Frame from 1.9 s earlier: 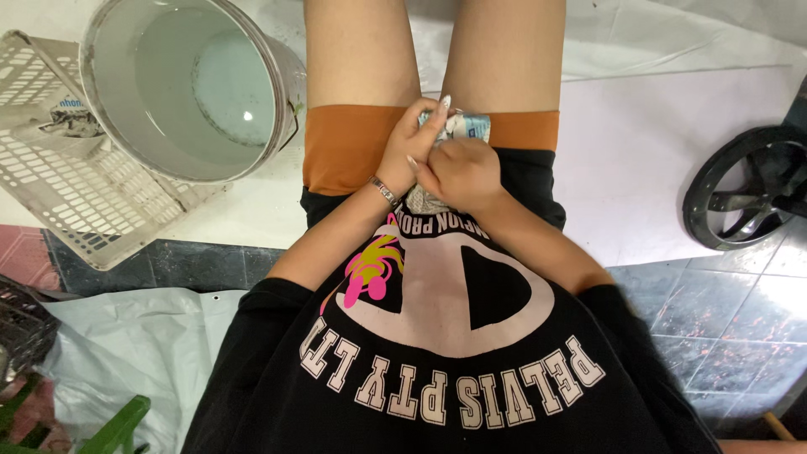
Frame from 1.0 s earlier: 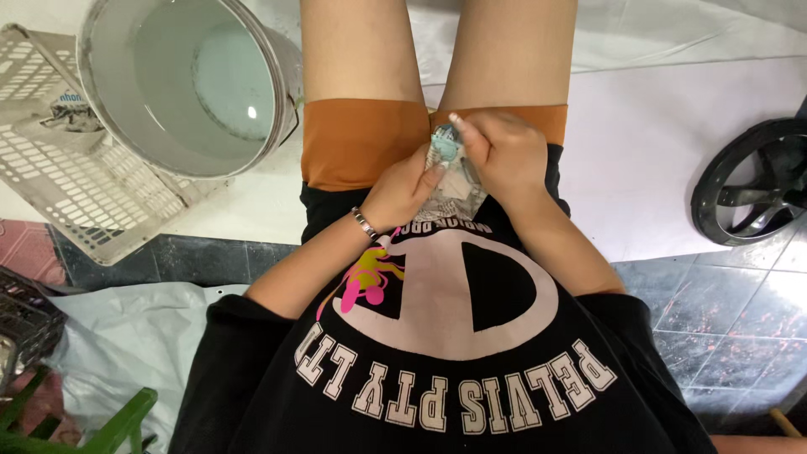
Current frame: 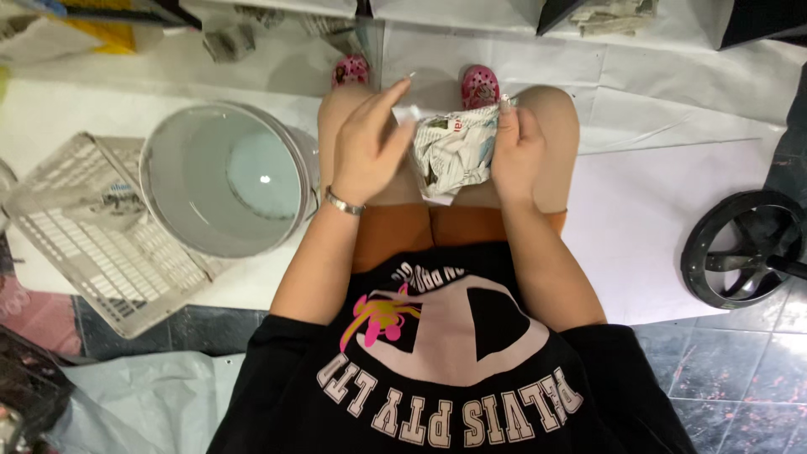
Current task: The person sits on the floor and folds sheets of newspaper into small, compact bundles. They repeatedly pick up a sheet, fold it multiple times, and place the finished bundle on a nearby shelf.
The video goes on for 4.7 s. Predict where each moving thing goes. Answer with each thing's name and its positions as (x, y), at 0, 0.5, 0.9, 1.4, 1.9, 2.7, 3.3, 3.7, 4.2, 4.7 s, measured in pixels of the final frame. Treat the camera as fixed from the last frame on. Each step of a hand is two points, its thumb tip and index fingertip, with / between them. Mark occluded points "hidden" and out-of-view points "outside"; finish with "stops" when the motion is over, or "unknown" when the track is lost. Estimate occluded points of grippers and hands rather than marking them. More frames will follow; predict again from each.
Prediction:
newspaper-wrapped bundle: (454, 149) (458, 119) (451, 68) hidden hidden outside outside outside outside hidden
newspaper strip with photo and red headline: hidden hidden hidden hidden hidden hidden hidden hidden (684, 6) (508, 134)
left hand: (413, 120)/(404, 83) (451, 130)/(449, 79) (445, 143)/(434, 87) (386, 141)/(389, 118) (393, 130)/(396, 109) (404, 148)/(401, 120) (396, 141)/(396, 113) (402, 142)/(403, 118) (397, 128)/(398, 106) (495, 205)/(471, 125)
right hand: (505, 106)/(500, 117) (501, 95)/(493, 103) (512, 32)/(508, 40) outside outside (557, 74)/(565, 52) (634, 28)/(644, 26) (616, 14)/(634, 9) (711, 9)/(702, 8) (521, 167)/(536, 190)

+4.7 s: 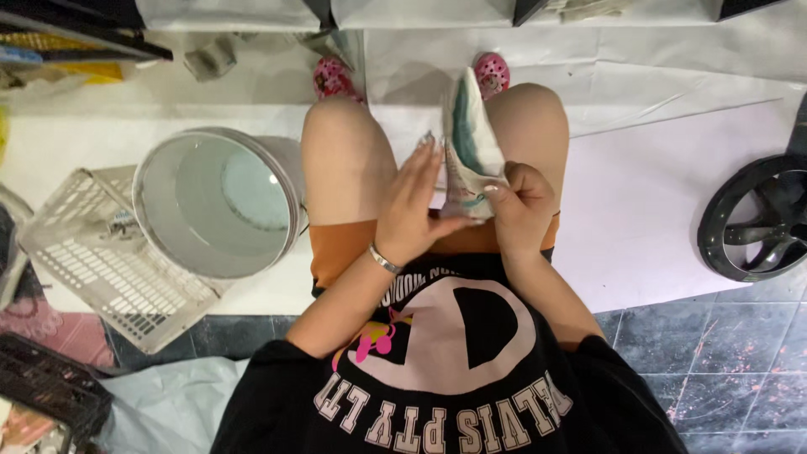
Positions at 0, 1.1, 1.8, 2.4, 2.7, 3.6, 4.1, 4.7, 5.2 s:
newspaper strip with photo and red headline: (474, 149) (469, 154) (500, 163) (419, 186) (444, 167) (465, 131) (476, 116) (432, 142) (421, 146)
newspaper strip with blue back: hidden hidden hidden hidden (341, 164) (341, 123) (332, 118) (330, 235) (496, 188)
left hand: (470, 220)/(433, 145) (364, 180)/(366, 168) (351, 171)/(351, 161) (361, 246)/(351, 216) (420, 247)/(418, 192) (401, 160)/(378, 103) (356, 131)/(347, 101) (333, 244)/(349, 239) (455, 207)/(458, 191)
right hand: (489, 182)/(509, 202) (518, 170)/(528, 176) (532, 217)/(532, 220) (489, 239)/(491, 232) (496, 216)/(493, 186) (524, 177)/(538, 147) (532, 163)/(539, 135) (473, 217)/(468, 161) (497, 193)/(489, 190)

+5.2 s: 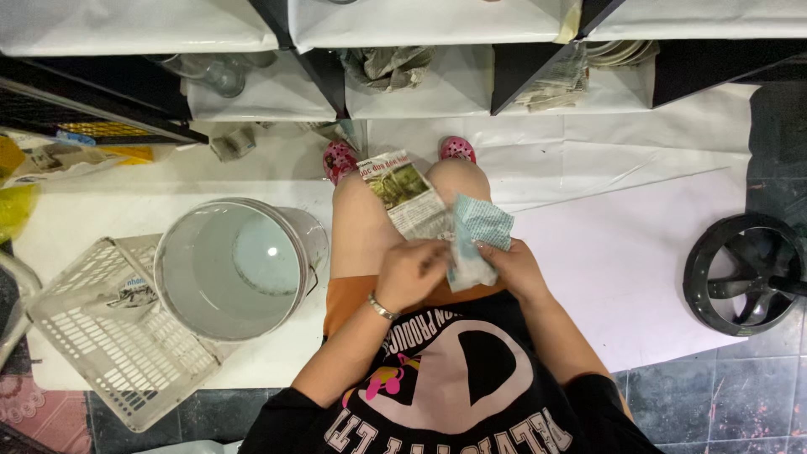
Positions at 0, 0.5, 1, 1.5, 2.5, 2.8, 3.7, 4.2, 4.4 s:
newspaper strip with photo and red headline: (410, 204) (427, 238) (432, 214) (424, 213) (446, 189) (464, 181) (436, 192) stops
newspaper strip with blue back: (479, 240) (623, 97) hidden hidden hidden hidden hidden hidden hidden
left hand: (442, 256)/(444, 243) (450, 277)/(453, 213) (454, 256)/(455, 203) (450, 249)/(447, 199) (414, 203)/(390, 168) (442, 253)/(453, 229) (461, 280)/(471, 240) (459, 286)/(473, 250) (460, 286)/(474, 249)
right hand: (480, 243)/(473, 242) (619, 124)/(643, 109) (531, 34)/outside (566, 81)/(591, 49) (520, 224)/(517, 216) (494, 259)/(488, 240) outside outside outside

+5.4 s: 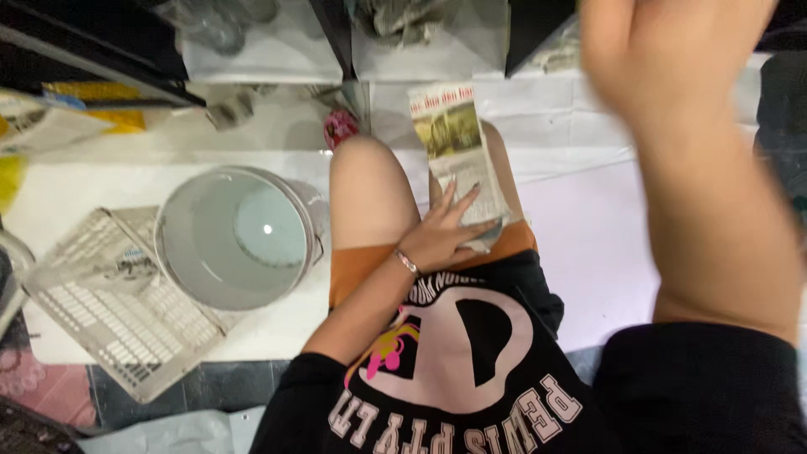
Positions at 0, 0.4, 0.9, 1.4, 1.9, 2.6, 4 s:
newspaper strip with photo and red headline: (456, 166) (478, 155) (463, 158) (462, 160) (463, 163) (472, 168) (480, 174)
small clear glass: hidden (465, 201) (473, 209) (470, 215) (473, 217) (480, 211) (481, 211)
left hand: (472, 254)/(495, 226) (454, 248)/(488, 226) (444, 232)/(456, 222) (449, 227)/(450, 219) (444, 216)/(437, 211) (456, 219)/(456, 188) (459, 227)/(472, 200)

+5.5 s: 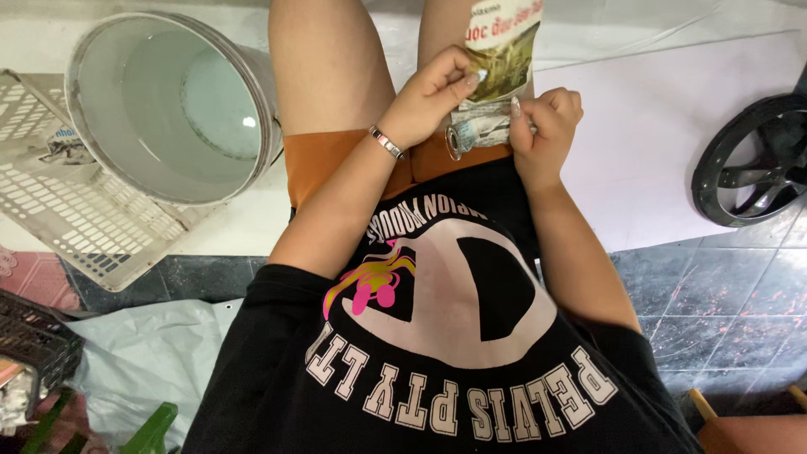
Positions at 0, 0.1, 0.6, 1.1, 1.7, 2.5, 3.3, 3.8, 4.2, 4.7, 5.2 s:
newspaper strip with photo and red headline: (497, 76) (503, 82) (496, 66) (488, 72) (482, 79) (461, 91) (477, 76) (484, 72) (478, 75) (476, 81) (476, 102)
small clear glass: (482, 132) (485, 132) (493, 113) (487, 119) (486, 134) (474, 148) (476, 129) (485, 113) (484, 110) hidden hidden
left hand: (477, 80)/(474, 82) (481, 96)/(477, 97) (476, 159)/(485, 121) (476, 149)/(481, 123) (475, 154)/(473, 110) (452, 66)/outside (463, 147)/(467, 121) (471, 120)/(461, 114) (463, 93)/(443, 94) (469, 129)/(475, 95) (458, 130)/(462, 111)
right hand: (512, 107)/(514, 113) (512, 108)/(519, 111) (517, 94)/(524, 100) (517, 102)/(520, 101) (493, 152)/(498, 119) (479, 162)/(483, 138) (497, 115)/(502, 105) (501, 127)/(525, 83) (489, 124)/(511, 91) (500, 98)/(505, 81) (475, 141)/(504, 92)

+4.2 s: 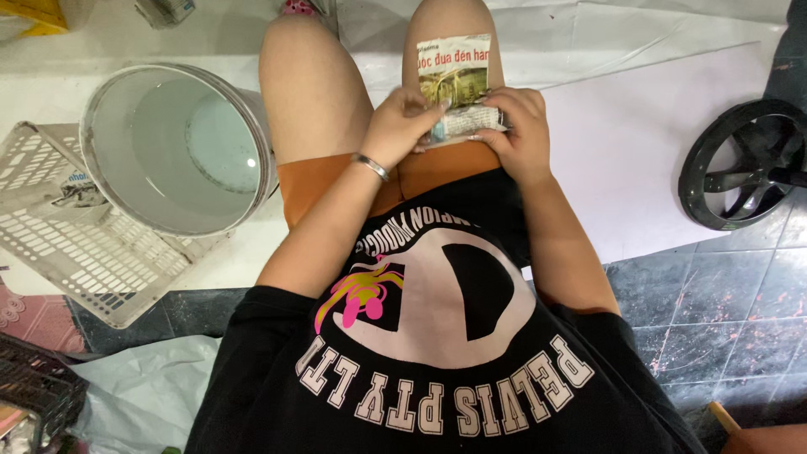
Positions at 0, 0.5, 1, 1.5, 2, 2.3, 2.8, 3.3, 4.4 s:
newspaper strip with photo and red headline: (455, 91) (454, 96) (456, 115) (457, 117) (462, 121) (469, 128) (467, 129) (460, 149) hidden
left hand: (443, 108)/(426, 111) (451, 141)/(454, 109) (442, 143)/(444, 125) (449, 81)/(439, 64) (454, 104)/(443, 104) (453, 142)/(445, 141) (461, 156)/(458, 137) (462, 172)/(460, 134) (459, 185)/(445, 163)
right hand: (469, 135)/(488, 103) (478, 111)/(481, 95) (458, 151)/(480, 105) (460, 153)/(473, 129) (461, 136)/(469, 117) (459, 143)/(475, 115) (469, 141)/(475, 116) (468, 160)/(466, 142) (431, 137)/(421, 121)

